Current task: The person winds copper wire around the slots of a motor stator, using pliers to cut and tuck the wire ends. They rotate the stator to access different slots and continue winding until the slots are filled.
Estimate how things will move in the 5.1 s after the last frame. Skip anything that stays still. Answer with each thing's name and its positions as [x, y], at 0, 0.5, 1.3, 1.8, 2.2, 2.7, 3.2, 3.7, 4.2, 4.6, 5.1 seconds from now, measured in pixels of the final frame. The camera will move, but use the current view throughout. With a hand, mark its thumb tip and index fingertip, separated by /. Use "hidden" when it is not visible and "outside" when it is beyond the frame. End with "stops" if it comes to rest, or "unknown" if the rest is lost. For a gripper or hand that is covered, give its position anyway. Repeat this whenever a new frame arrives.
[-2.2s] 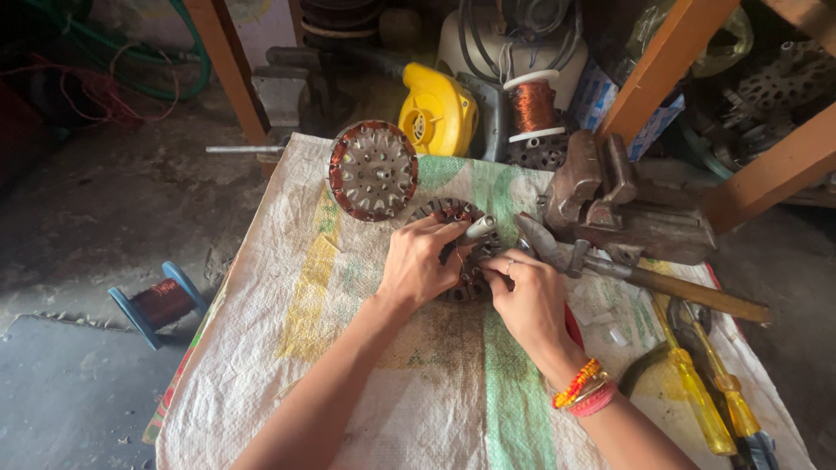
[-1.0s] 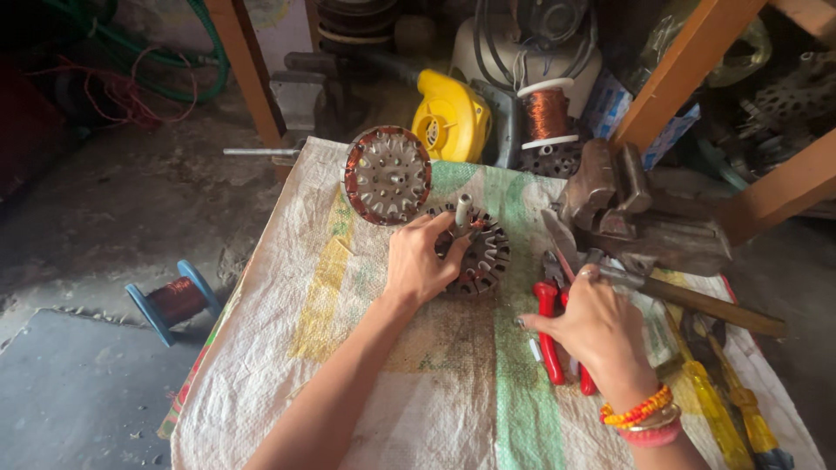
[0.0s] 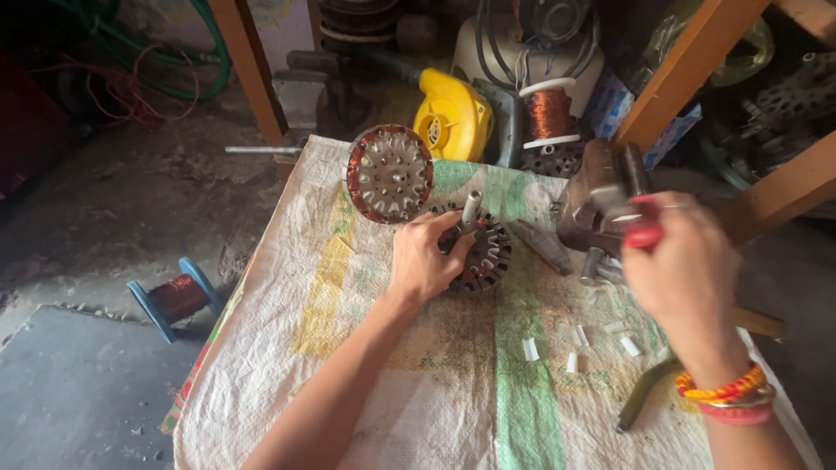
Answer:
red-handled pliers: [632, 219] [569, 236] [560, 223] [560, 227] [562, 247] [555, 224] [558, 236] [568, 276] [588, 287] stops
thin copper wire strand: hidden hidden hidden hidden hidden hidden hidden hidden [497, 271] [503, 262] [501, 240]
left hand: [469, 240]/[464, 217] [474, 239]/[468, 214] [482, 247]/[481, 223] [480, 253]/[484, 226] [472, 239]/[467, 213] [474, 239]/[467, 215] [474, 242]/[472, 218] [463, 231]/[460, 210] [450, 224]/[445, 214] [446, 224]/[443, 211] [457, 229]/[455, 216]
right hand: [634, 241]/[640, 215] [562, 244]/[560, 218] [545, 258]/[543, 213] [546, 249]/[559, 248] [569, 269]/[551, 236] [551, 240]/[552, 211] [555, 242]/[557, 236] [569, 277]/[574, 245] [503, 279]/[500, 270] [518, 265]/[511, 254] [524, 251]/[510, 238]

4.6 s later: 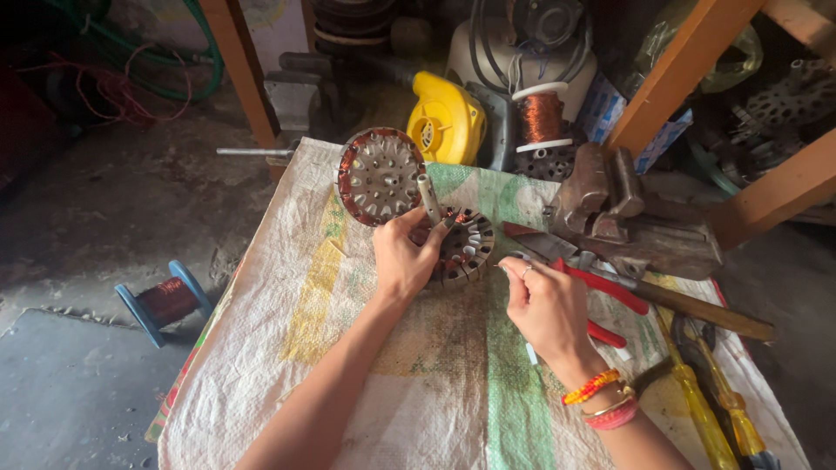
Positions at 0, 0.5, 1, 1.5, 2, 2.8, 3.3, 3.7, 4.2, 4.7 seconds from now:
slotted motor stator with upright shaft: [452, 247] [458, 248] [463, 259] [467, 259] [466, 259] [479, 259] [471, 261] [470, 263] [477, 258] [479, 260]
red-handled pliers: [583, 290] [583, 290] [583, 290] [583, 290] [583, 290] [583, 290] [583, 290] [583, 290] [560, 287] [567, 282]
thin copper wire strand: [496, 265] [494, 244] [475, 252] [487, 247] [489, 254] [524, 250] [482, 253] [492, 268] hidden hidden
left hand: [439, 227]/[437, 214] [450, 232]/[449, 219] [474, 252]/[477, 226] [469, 251]/[468, 222] [469, 248]/[473, 218] [473, 241]/[464, 220] [479, 252]/[478, 226] [485, 261]/[488, 232] [477, 251]/[478, 223] [480, 250]/[471, 230]
right hand: [511, 268]/[504, 258] [517, 255]/[503, 241] [507, 241]/[497, 234] [502, 244]/[494, 239] [493, 255]/[486, 267] [532, 250]/[521, 247] [503, 274]/[496, 253] [513, 282]/[509, 261] [570, 261]/[579, 238] [585, 303]/[596, 283]

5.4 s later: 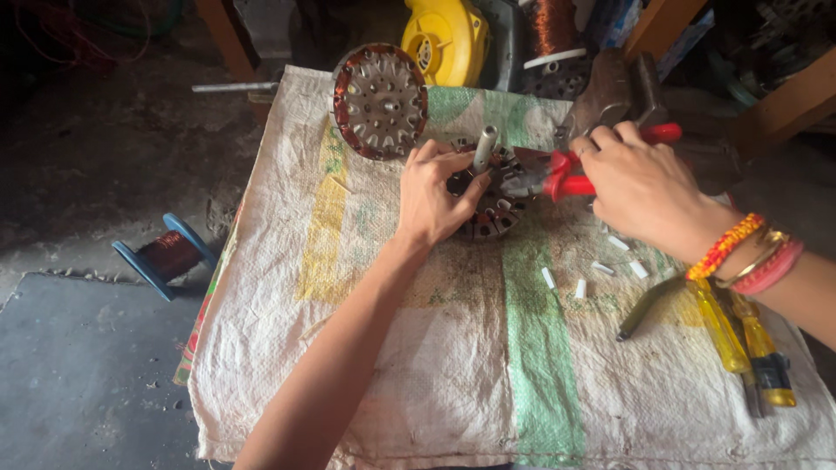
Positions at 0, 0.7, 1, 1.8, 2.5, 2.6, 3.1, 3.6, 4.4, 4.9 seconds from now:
red-handled pliers: [579, 172] [576, 203] [599, 190] [675, 171] [672, 205] [650, 202] stops
thin copper wire strand: hidden hidden hidden hidden hidden hidden [546, 195] [540, 223] [579, 185] [543, 204]
left hand: [483, 180]/[479, 155] [482, 179]/[479, 153] [474, 174]/[469, 159] [466, 169]/[451, 160] [466, 169]/[450, 162] [465, 168]/[452, 160] [463, 168]/[441, 165] [465, 167]/[444, 163] [465, 167]/[446, 160] [458, 170]/[444, 157]
right hand: [607, 197]/[587, 144] [604, 218]/[608, 207] [621, 239]/[589, 215] [732, 172]/[718, 149] [736, 201]/[698, 181] [739, 190]/[696, 147] [567, 209]/[565, 217] [580, 227]/[569, 222] [655, 176]/[648, 163] [543, 226]/[545, 182]

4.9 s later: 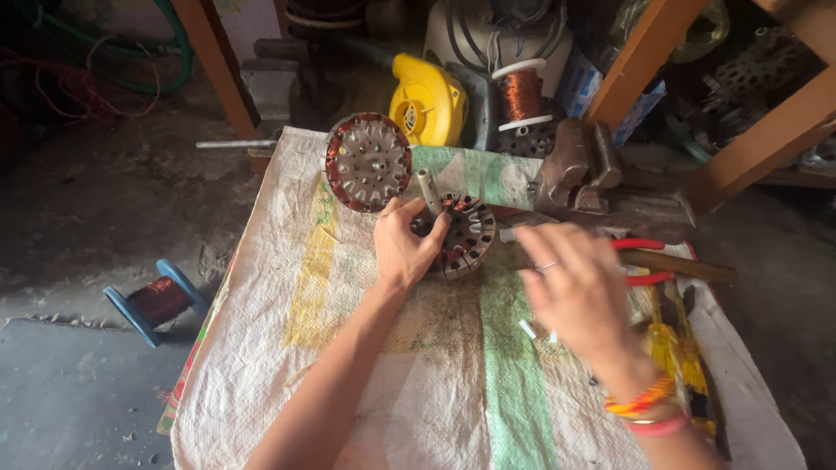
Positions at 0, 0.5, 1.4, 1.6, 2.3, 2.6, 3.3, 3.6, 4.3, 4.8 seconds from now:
thin copper wire strand: [523, 251] [496, 265] [484, 276] [487, 271] [502, 224] [493, 244] [490, 262] [519, 221] [485, 235] [494, 243]
right hand: [523, 272]/[523, 231] [505, 271]/[501, 265] [492, 279]/[494, 265] [502, 265]/[498, 258] [520, 228]/[513, 214] [503, 249]/[501, 239] [505, 262]/[500, 260] [543, 210]/[542, 208] [509, 235]/[491, 220] [509, 243]/[501, 233]

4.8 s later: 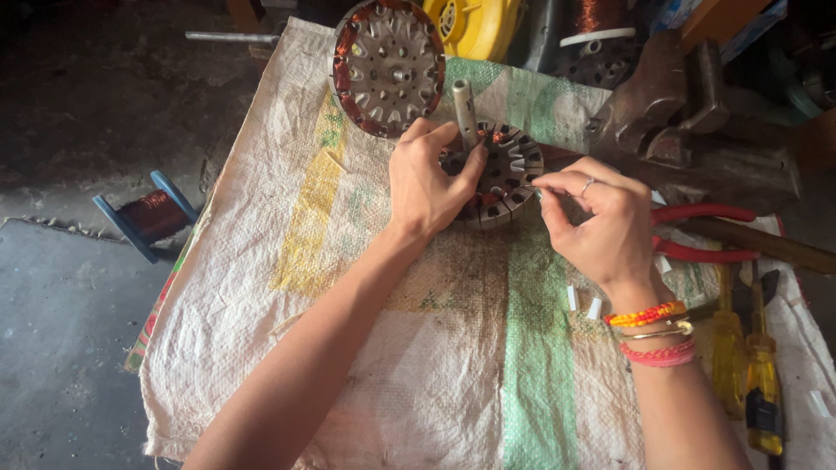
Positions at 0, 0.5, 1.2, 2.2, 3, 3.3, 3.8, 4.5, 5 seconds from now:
thin copper wire strand: [528, 189] [513, 240] [583, 160] [534, 192] [530, 194] [511, 229] [536, 202] [531, 188] [528, 177]
right hand: [545, 192]/[539, 178] [530, 252]/[531, 252] [624, 149]/[627, 143] [548, 189]/[548, 182] [539, 194]/[541, 196] [520, 239]/[522, 238] [549, 202]/[545, 194] [560, 172]/[557, 136] [539, 182]/[532, 170]

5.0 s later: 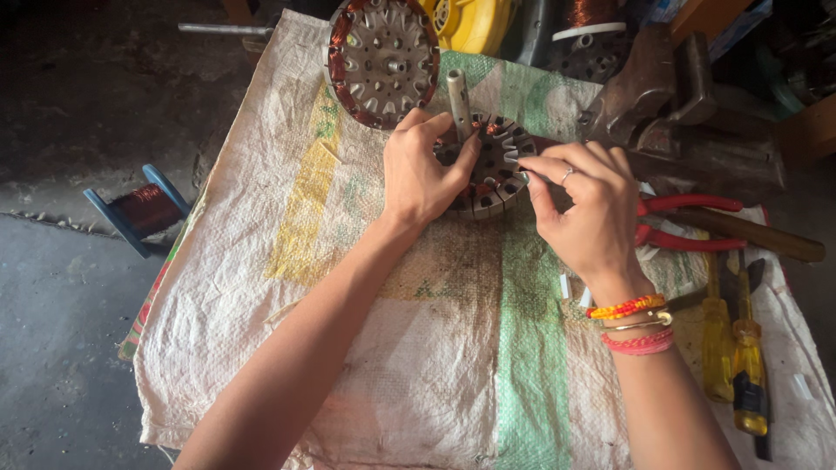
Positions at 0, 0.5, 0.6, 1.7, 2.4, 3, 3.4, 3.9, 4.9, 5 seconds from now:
slotted motor stator with upright shaft: [485, 166] [487, 165] [486, 165] [490, 165] [488, 164] [487, 166] [486, 176] [471, 164] [467, 168] [464, 163]
thin copper wire strand: [521, 171] [528, 196] [529, 204] hidden [525, 184] [506, 196] [551, 165] [534, 168] [500, 174] [501, 174]
left hand: [473, 142]/[460, 124] [475, 145]/[463, 134] [476, 142]/[463, 131] [476, 143]/[466, 128] [476, 142]/[466, 129] [476, 144]/[463, 130] [486, 162]/[480, 136] [464, 145]/[452, 122] [453, 151]/[450, 133] [452, 146]/[447, 130]
right hand: [532, 175]/[526, 164] [539, 197]/[540, 194] [538, 205]/[537, 202] [618, 152]/[625, 128] [542, 186]/[537, 178] [517, 204]/[515, 203] [571, 164]/[571, 159] [525, 185]/[499, 146] [513, 179]/[508, 168] [512, 179]/[510, 169]

